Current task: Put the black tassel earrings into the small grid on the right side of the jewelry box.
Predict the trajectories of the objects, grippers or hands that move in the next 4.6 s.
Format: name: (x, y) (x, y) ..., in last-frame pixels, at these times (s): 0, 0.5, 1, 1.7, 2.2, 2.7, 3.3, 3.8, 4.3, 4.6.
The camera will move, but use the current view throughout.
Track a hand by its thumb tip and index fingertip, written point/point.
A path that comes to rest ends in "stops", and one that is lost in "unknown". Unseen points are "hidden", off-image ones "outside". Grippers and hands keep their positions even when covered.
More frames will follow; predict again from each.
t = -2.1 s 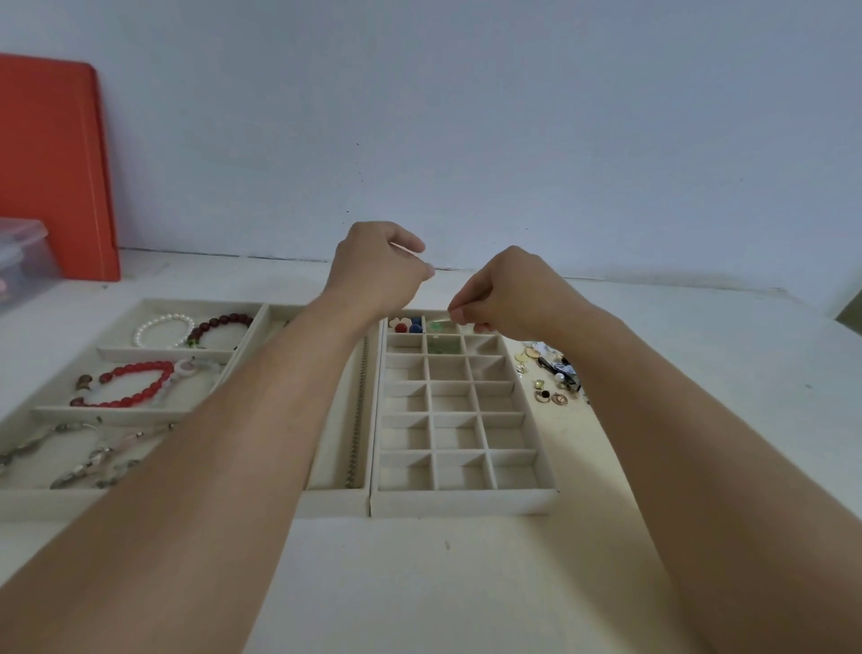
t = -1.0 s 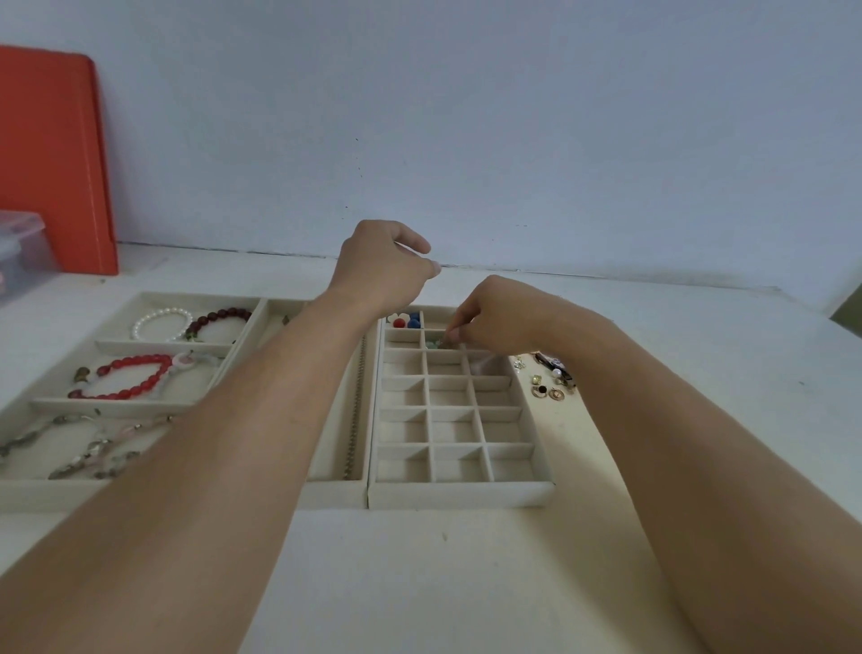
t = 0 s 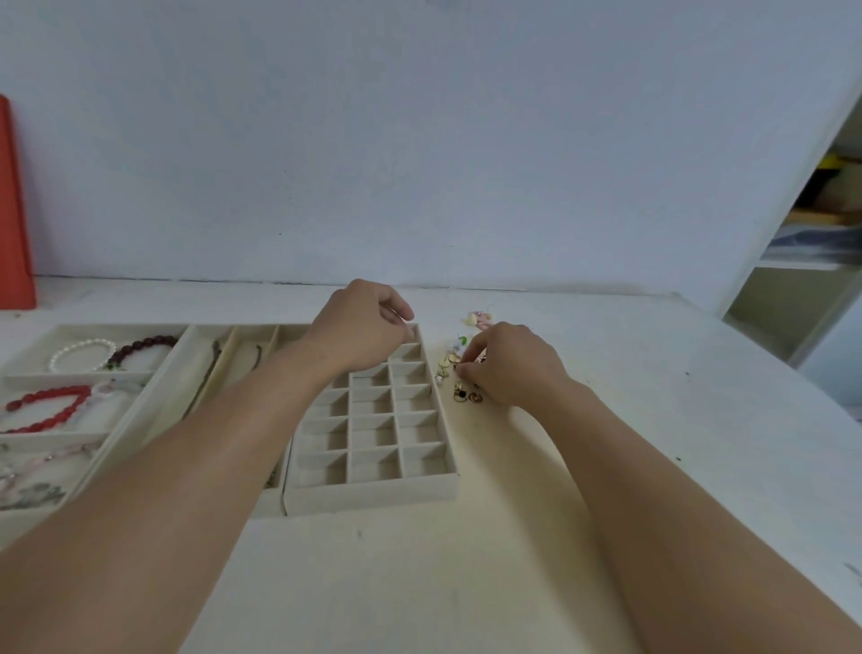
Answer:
black tassel earring: (483, 374) (487, 374) (464, 349) (460, 381) (467, 346) (472, 339) (468, 344) (463, 336) (456, 339) (449, 361)
black tassel earring: (483, 370) (481, 361) (470, 307) (453, 332) (443, 324) (441, 337) (442, 323) (439, 317) (440, 320) (437, 312)
left hand: (404, 325)/(412, 317) (423, 337)/(425, 326) (461, 359)/(456, 337) (448, 323)/(452, 336) (434, 322)/(437, 332) (429, 328)/(432, 344) (434, 316)/(434, 323) (432, 312)/(426, 313) (438, 320)/(427, 316) (433, 311)/(426, 310)
right hand: (468, 367)/(467, 372) (466, 337)/(473, 344) (474, 286)/(473, 291) (483, 374)/(454, 341) (456, 348)/(457, 354) (472, 313)/(466, 320) (462, 322)/(460, 329) (464, 321)/(464, 328) (456, 321)/(458, 328) (448, 334)/(450, 340)

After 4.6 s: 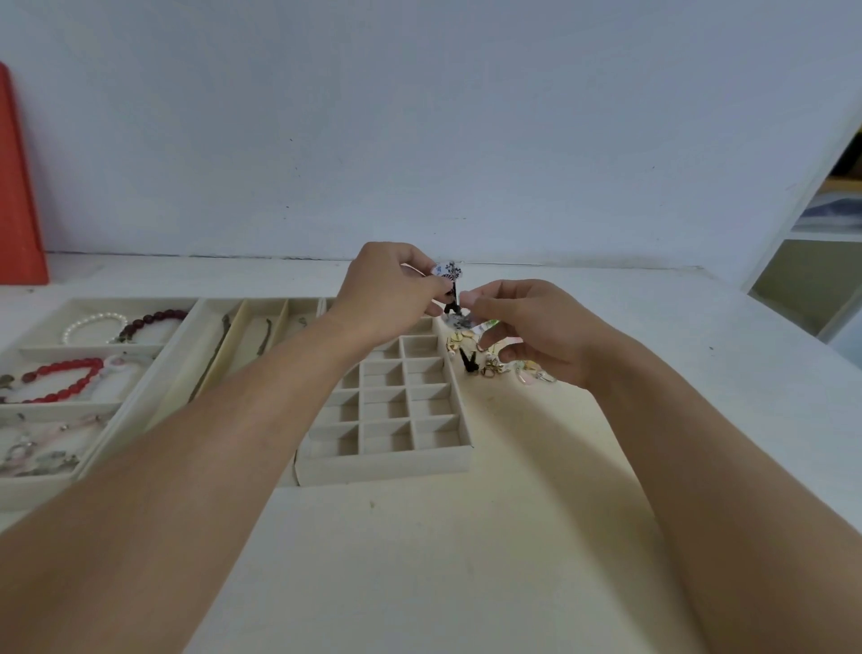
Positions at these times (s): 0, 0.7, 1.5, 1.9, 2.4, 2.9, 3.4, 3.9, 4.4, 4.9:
black tassel earring: (462, 333) (470, 325) (473, 317) (471, 306) (473, 285) (472, 278) (473, 279) (458, 279) (432, 306) (377, 307)
black tassel earring: (450, 282) (453, 282) (449, 281) (449, 288) (446, 315) (446, 307) (455, 311) (434, 279) (387, 298) (326, 264)
left hand: (446, 282)/(438, 281) (448, 284)/(438, 281) (445, 283)/(438, 280) (446, 288)/(437, 284) (439, 287)/(436, 288) (420, 298)/(442, 292) (457, 287)/(461, 288) (433, 253)/(434, 261) (399, 263)/(398, 260) (332, 227)/(328, 217)
right hand: (461, 304)/(463, 311) (467, 294)/(466, 301) (461, 317)/(462, 321) (466, 294)/(465, 296) (475, 280)/(474, 282) (472, 272)/(477, 280) (472, 273)/(468, 287) (455, 309)/(452, 312) (443, 285)/(446, 285) (395, 288)/(398, 286)

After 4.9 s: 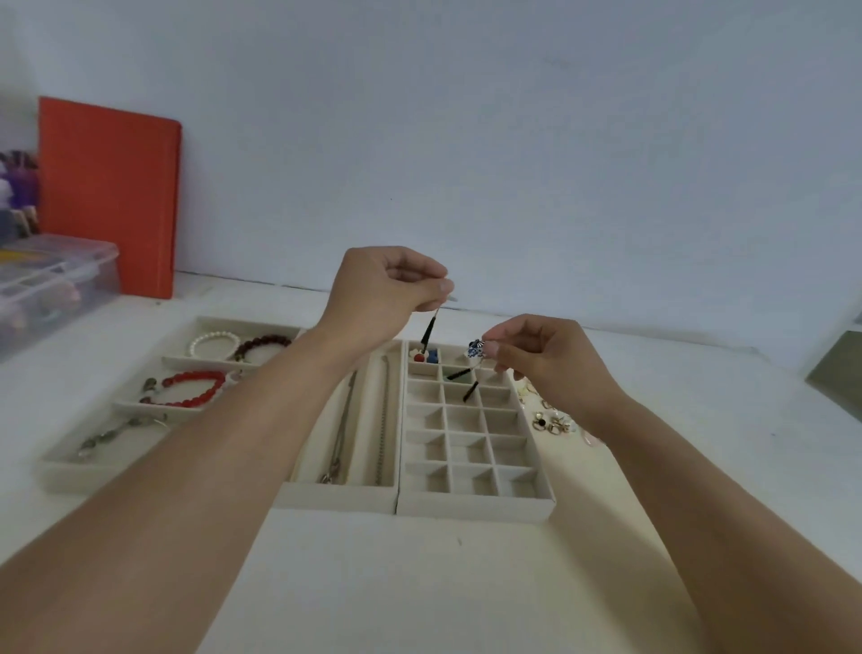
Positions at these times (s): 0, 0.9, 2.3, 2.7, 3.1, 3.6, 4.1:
black tassel earring: (473, 361) (457, 363) (457, 399) stops
black tassel earring: (432, 318) (441, 321) (453, 328) (454, 334) (462, 341) (482, 351) (467, 363)
left hand: (444, 288)/(440, 279) (445, 292)/(439, 282) (448, 305)/(444, 295) (453, 307)/(448, 299) (461, 311)/(455, 303) (459, 319)/(457, 319) (466, 346)/(465, 345)
right hand: (487, 345)/(488, 343) (468, 350)/(470, 351) (458, 384)/(474, 399) (458, 387)/(461, 397) (454, 347)/(465, 323) (489, 337)/(492, 343) (474, 350)/(479, 353)

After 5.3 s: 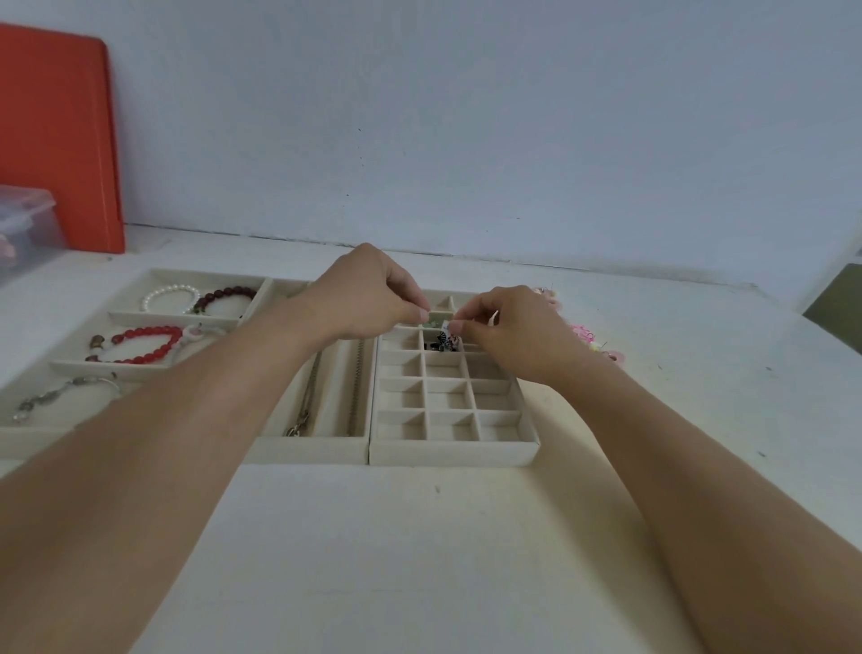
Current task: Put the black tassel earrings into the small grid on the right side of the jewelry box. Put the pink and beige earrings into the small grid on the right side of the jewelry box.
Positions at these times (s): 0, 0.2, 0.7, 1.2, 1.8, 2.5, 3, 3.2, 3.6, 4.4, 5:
pink and beige earring: hidden hidden hidden hidden hidden hidden hidden hidden hidden (556, 335) (547, 296)
left hand: (431, 316)/(430, 311) (443, 333)/(433, 329) (459, 337)/(436, 336) (431, 338)/(419, 336) (414, 322)/(415, 325) (413, 320)/(419, 324) (419, 327)/(421, 328) (418, 327)/(419, 329) (424, 314)/(427, 316) (517, 303)/(517, 304) (519, 304)/(517, 294)
right hand: (447, 321)/(454, 332) (450, 316)/(454, 329) (455, 312)/(455, 326) (448, 326)/(455, 337) (455, 329)/(435, 331) (458, 332)/(419, 331) (473, 323)/(426, 321) (476, 329)/(433, 332) (546, 288)/(512, 283) (566, 322)/(557, 338) (551, 284)/(565, 281)

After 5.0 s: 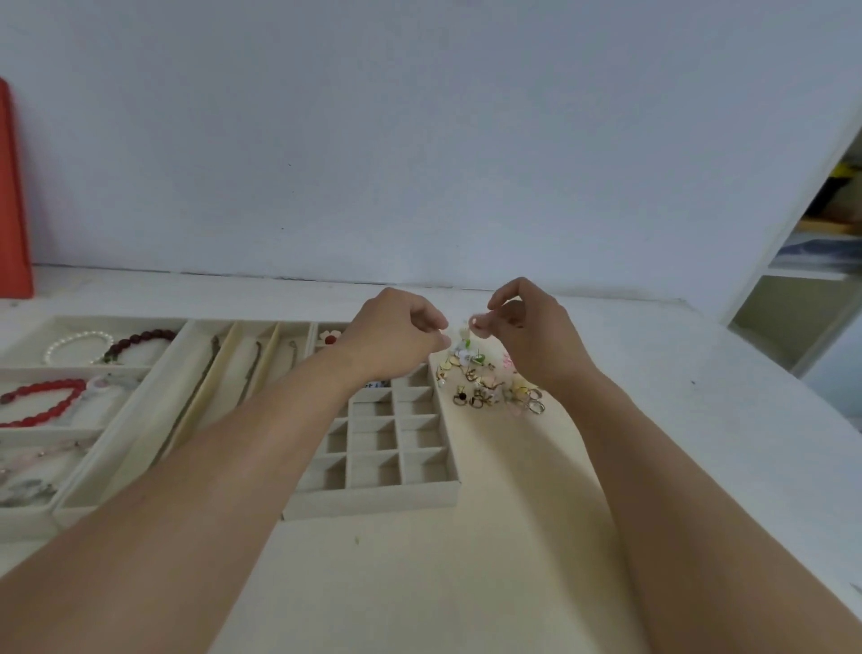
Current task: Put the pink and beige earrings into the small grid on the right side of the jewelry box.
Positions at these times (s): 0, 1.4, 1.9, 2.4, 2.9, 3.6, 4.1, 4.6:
pink and beige earring: (477, 326) (378, 296) (362, 312) (356, 309) (350, 303) (322, 279) (337, 287) (340, 290)
pink and beige earring: hidden (480, 318) (374, 298) (369, 291) (367, 280) (367, 323) (368, 339) (377, 340)
left hand: (449, 336)/(448, 326) (385, 282)/(378, 285) (370, 298)/(373, 308) (375, 285)/(369, 302) (366, 276)/(371, 292) (323, 261)/(333, 269) (335, 274)/(346, 278) (337, 275)/(348, 280)
right hand: (480, 315)/(494, 311) (484, 325)/(497, 341) (378, 299)/(386, 285) (384, 299)/(393, 279) (362, 294)/(369, 294) (367, 317)/(371, 321) (368, 339)/(363, 337) (386, 330)/(376, 335)

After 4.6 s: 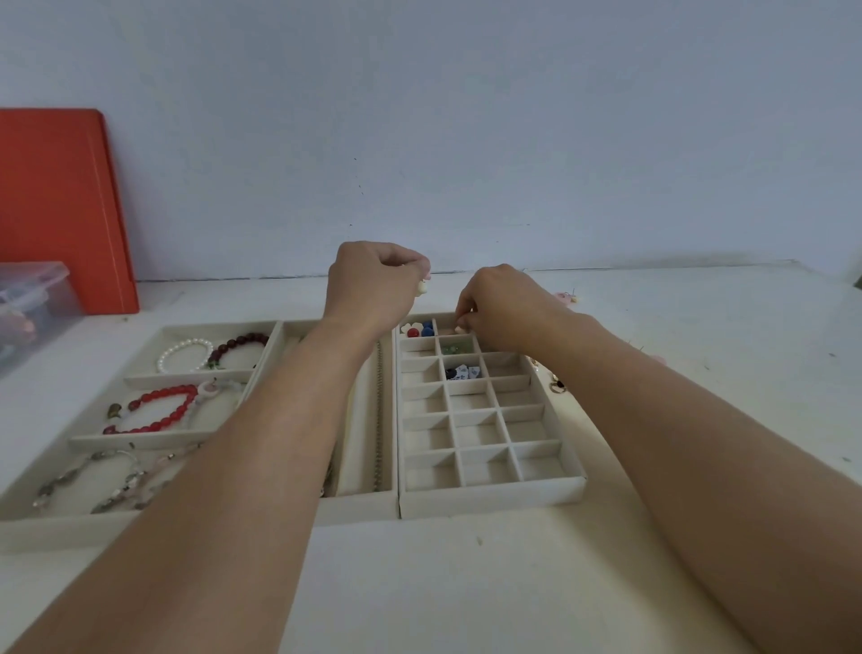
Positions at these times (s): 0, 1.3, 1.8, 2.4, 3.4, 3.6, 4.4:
pink and beige earring: (423, 279) (451, 284) (457, 286) (460, 305) (451, 320) (455, 322) (459, 325)
left hand: (419, 263)/(431, 267) (457, 292)/(453, 295) (466, 306)/(462, 302) (452, 296)/(446, 306) (441, 318)/(442, 329) (450, 326)/(440, 335) (425, 303)/(434, 310)
right hand: (466, 317)/(456, 323) (448, 265)/(450, 261) (459, 270)/(455, 266) (462, 302)/(472, 293) (458, 316)/(456, 321) stops

